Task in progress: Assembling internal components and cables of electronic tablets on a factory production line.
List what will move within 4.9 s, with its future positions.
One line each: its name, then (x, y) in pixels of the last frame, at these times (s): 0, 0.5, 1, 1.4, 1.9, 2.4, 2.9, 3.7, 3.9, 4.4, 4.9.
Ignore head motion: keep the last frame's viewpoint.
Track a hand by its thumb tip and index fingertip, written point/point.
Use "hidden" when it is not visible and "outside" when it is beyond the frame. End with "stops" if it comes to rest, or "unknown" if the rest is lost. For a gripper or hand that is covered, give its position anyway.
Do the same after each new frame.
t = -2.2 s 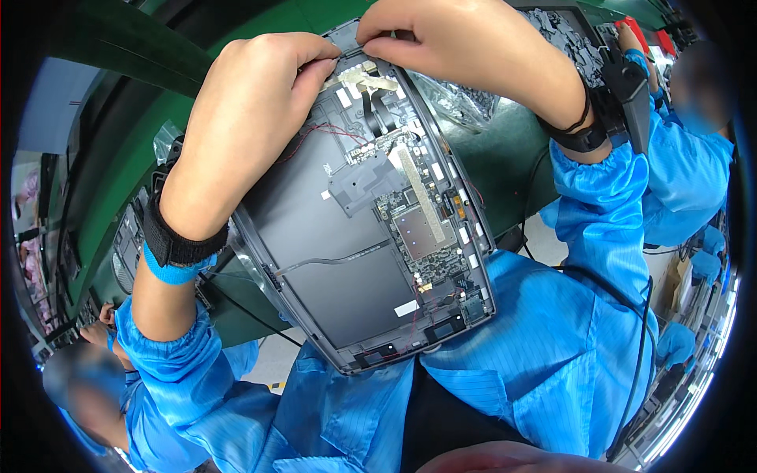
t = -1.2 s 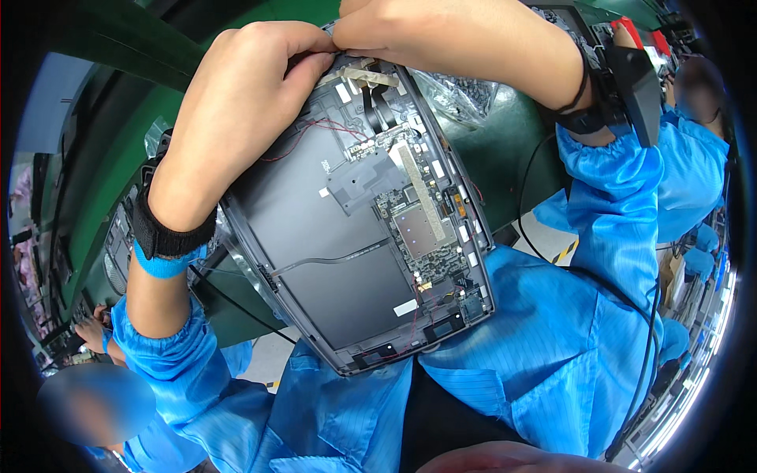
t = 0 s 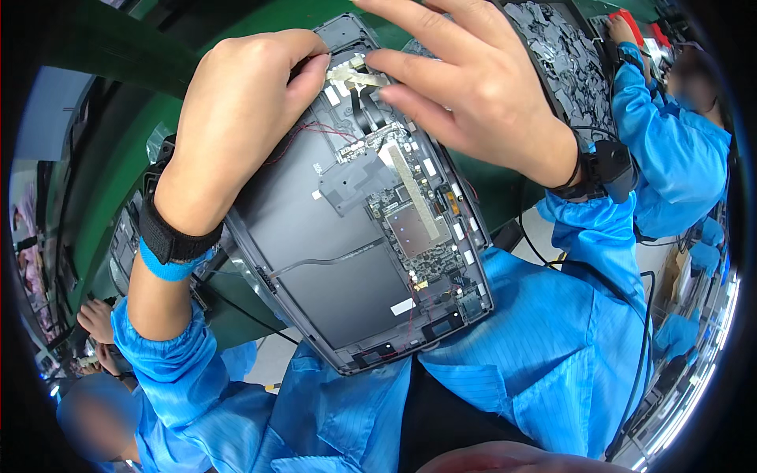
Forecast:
open tablet chassis: (355, 216) (355, 216) (355, 216) (355, 216) (355, 216) (355, 216) (355, 216) (355, 216) (355, 216) (355, 216) (333, 212)
gray plastic cover plate: (355, 184) (355, 184) (355, 184) (355, 184) (355, 184) (338, 135) (338, 61) (340, 76) (335, 67) (344, 69) (344, 69)
left hand: (321, 62)/(316, 57) (319, 53)/(318, 45) (320, 74)/(306, 76) (311, 80)/(307, 76) (314, 180)/(300, 126) (323, 116)/(313, 108) (293, 63)/(295, 45) (301, 70)/(302, 57) (300, 60)/(306, 51) (227, 142)/(222, 71) (248, 295)/(222, 241)
right hand: (400, 92)/(391, 56) (362, 102)/(367, 52) (377, 61)/(377, 54) (364, 73)/(366, 69) (372, 50)/(369, 39) (410, 148)/(388, 139) (373, 112)/(370, 96) (390, 106)/(386, 94) (379, 101)/(379, 87) (366, 67)/(351, 9) (347, 90)/(326, 41)

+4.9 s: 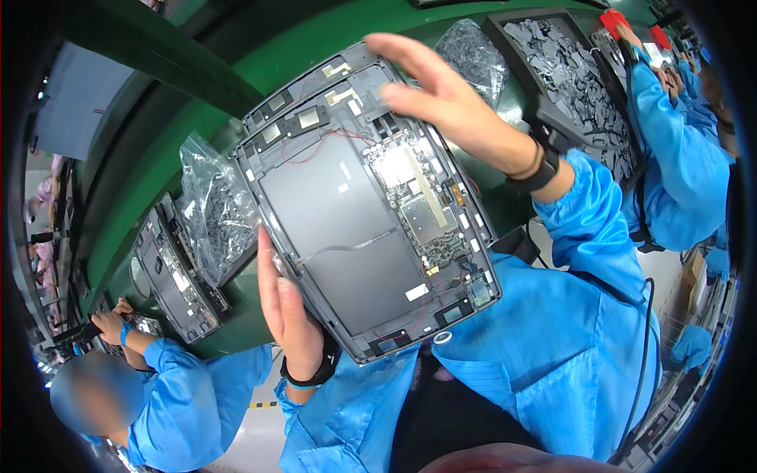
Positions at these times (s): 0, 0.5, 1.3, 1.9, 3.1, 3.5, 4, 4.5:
open tablet chassis: (364, 207) (352, 216) outside (261, 34) stops
open tablet chassis with loose speaker: hidden outside outside outside (378, 135) (351, 202) (363, 198) (363, 198)
gray plastic cover plate: hidden hidden hidden hidden outside outside (337, 89) (344, 96)
left hand: (282, 280)/(259, 234) (303, 293)/(263, 237) (338, 222)/(282, 180) (325, 229)/(276, 190) (247, 141)/(287, 114) (249, 221)/(282, 195) (245, 206)/(230, 184) (304, 145)/(302, 137)
right hand: (379, 108)/(360, 66) (452, 218)/(442, 138) outside outside (538, 209)/(512, 143) (431, 83)/(406, 59) (375, 102)/(368, 92) (403, 122)/(384, 96)

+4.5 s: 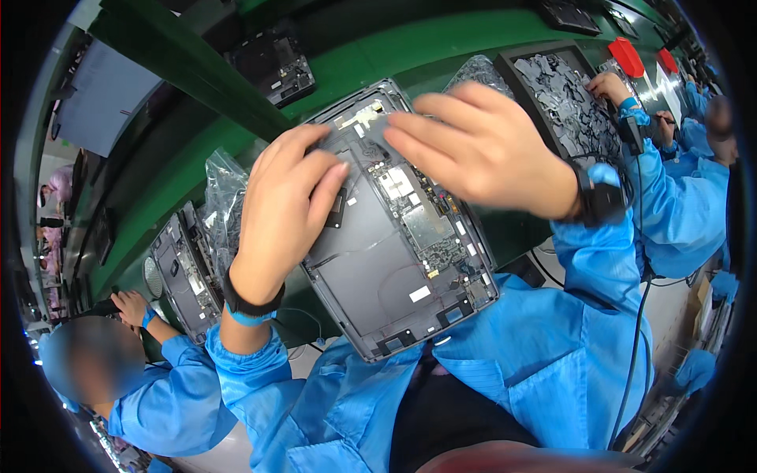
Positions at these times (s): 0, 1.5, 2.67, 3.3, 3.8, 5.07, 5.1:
gray plastic cover plate: (378, 132) (388, 184) stops
thin gray button strip: hidden hidden (270, 220) (313, 213) (313, 218) (321, 187) (324, 185)
small dark plastic piece: hidden hidden (480, 128) (433, 85) (394, 102) hidden hidden
left hand: (335, 171)/(332, 163) (273, 228)/(270, 217) (266, 228)/(264, 203) (309, 223)/(306, 203) (310, 224)/(306, 202) (314, 202)/(303, 165) (315, 202)/(303, 162)
right hand: (427, 157)/(413, 133) (488, 160)/(488, 154) (485, 122)/(475, 119) (435, 74)/(431, 81) (397, 98)/(399, 80) (406, 79)/(401, 70) (409, 73)/(401, 61)

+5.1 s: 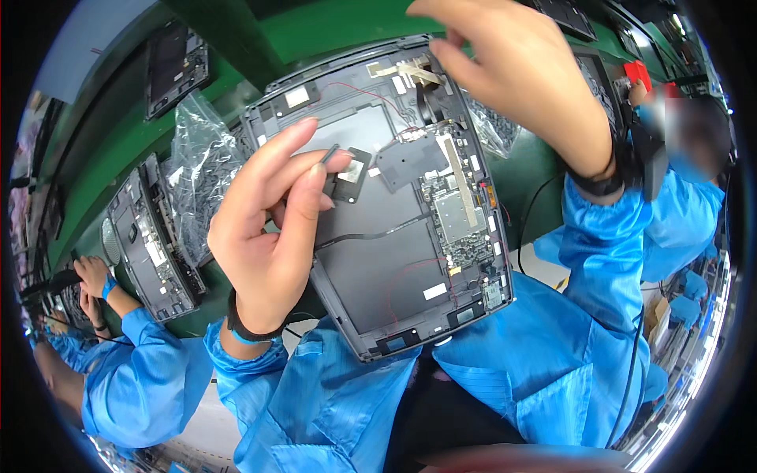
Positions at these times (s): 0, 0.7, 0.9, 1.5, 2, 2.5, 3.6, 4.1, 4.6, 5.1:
gray plastic cover plate: (409, 161) (409, 161) (409, 161) (409, 161) (409, 161) (420, 170) (416, 70) (418, 72) (417, 69) (440, 63)
thin gray button strip: (329, 155) (363, 41) (392, 46) (384, 49) (389, 51) hidden hidden hidden hidden hidden
left hand: (314, 174)/(305, 123) (350, 40)/(353, 28) (371, 53)/(371, 44) (375, 53)/(374, 48) (374, 55)/(365, 51) (370, 183)/(368, 154) (369, 56)/(365, 48) (373, 56)/(386, 42) (369, 61)/(387, 47) (253, 155)/(236, 85)
right hand: (454, 37)/(444, 22) (441, 40)/(449, 35) (424, 54)/(423, 47) (410, 49)/(402, 43) (409, 57)/(409, 48) (444, 182)/(449, 151) (445, 120)/(438, 98) (443, 111)/(430, 94) (443, 125)/(424, 94) (408, 80)/(412, 39)

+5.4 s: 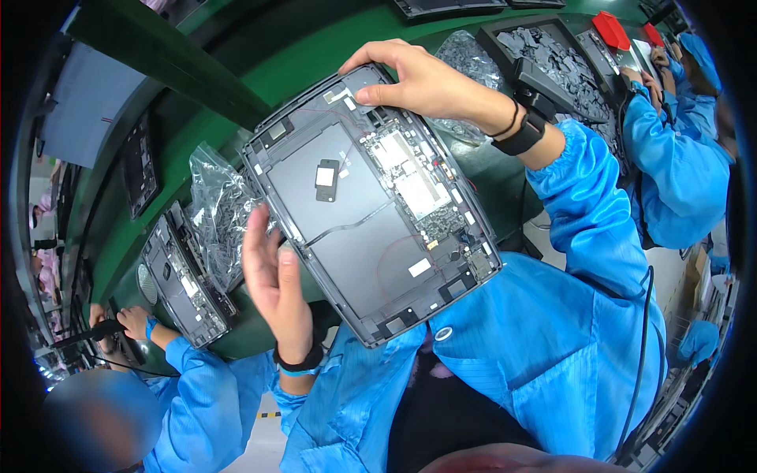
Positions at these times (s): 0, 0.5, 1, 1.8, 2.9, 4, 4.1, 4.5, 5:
open tablet chassis with loose speaker: (373, 201) (371, 196) (353, 43) (250, 53) stops
open tablet chassis: (447, 7) (447, 7) (447, 7) (418, 2) outside (390, 204) stops
gray plastic cover plate: hidden hidden hidden hidden hidden (372, 89) (375, 89) (402, 169) (402, 169)
left hand: (284, 249)/(255, 211) (305, 262)/(285, 236) (282, 240)/(251, 189) (288, 219)/(260, 195) (379, 25)/(374, 45) (276, 217)/(272, 207) (244, 194)/(249, 184) (252, 196)/(251, 182) (249, 199)/(253, 188)
right hand: (356, 103)/(346, 72) (435, 198)/(425, 139) (414, 2)/outside outside (517, 19)/(493, 10) (408, 118)/(404, 104) (410, 119)/(397, 99) (476, 163)/(473, 154) (462, 124)/(462, 118)

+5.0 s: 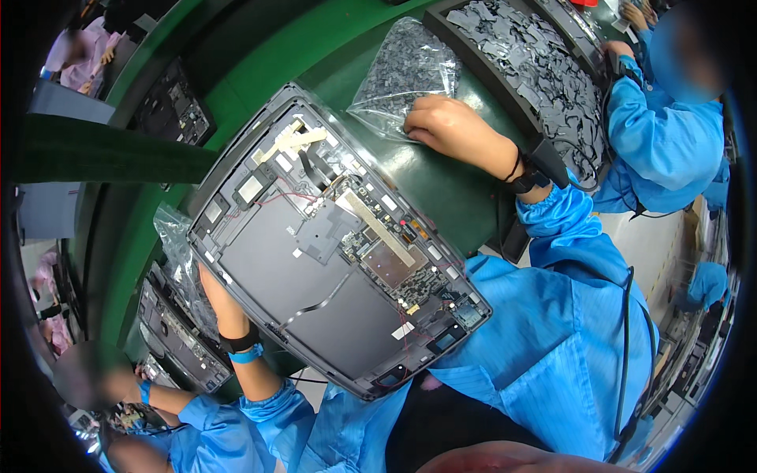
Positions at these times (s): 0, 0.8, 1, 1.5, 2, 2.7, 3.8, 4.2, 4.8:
gray plastic cover plate: (328, 232) (328, 232) (328, 232) (328, 232) (328, 232) (328, 232) (328, 232) (342, 236) (322, 209)
thin gray button strip: hidden (248, 262) (253, 267) (259, 268) (238, 253) (243, 146) (263, 140) hidden hidden
small dark plastic piece: hidden (304, 103) (309, 124) hidden hidden hidden hidden hidden hidden
left hand: (214, 256)/(217, 240) (249, 269)/(234, 254) (248, 274)/(236, 259) (252, 272)/(241, 262) (214, 265)/(220, 238) (237, 161)/(232, 136) (254, 161)/(239, 162) (336, 288)/(321, 243) (283, 264)/(290, 210)
right hand: (415, 136)/(413, 130) (312, 106)/(320, 99) (316, 125)/(308, 104) (317, 115)/(296, 99) (257, 198)/(247, 196) (299, 124)/(296, 118) (285, 124)/(284, 110) (369, 193)/(352, 188) (349, 217)/(334, 212)

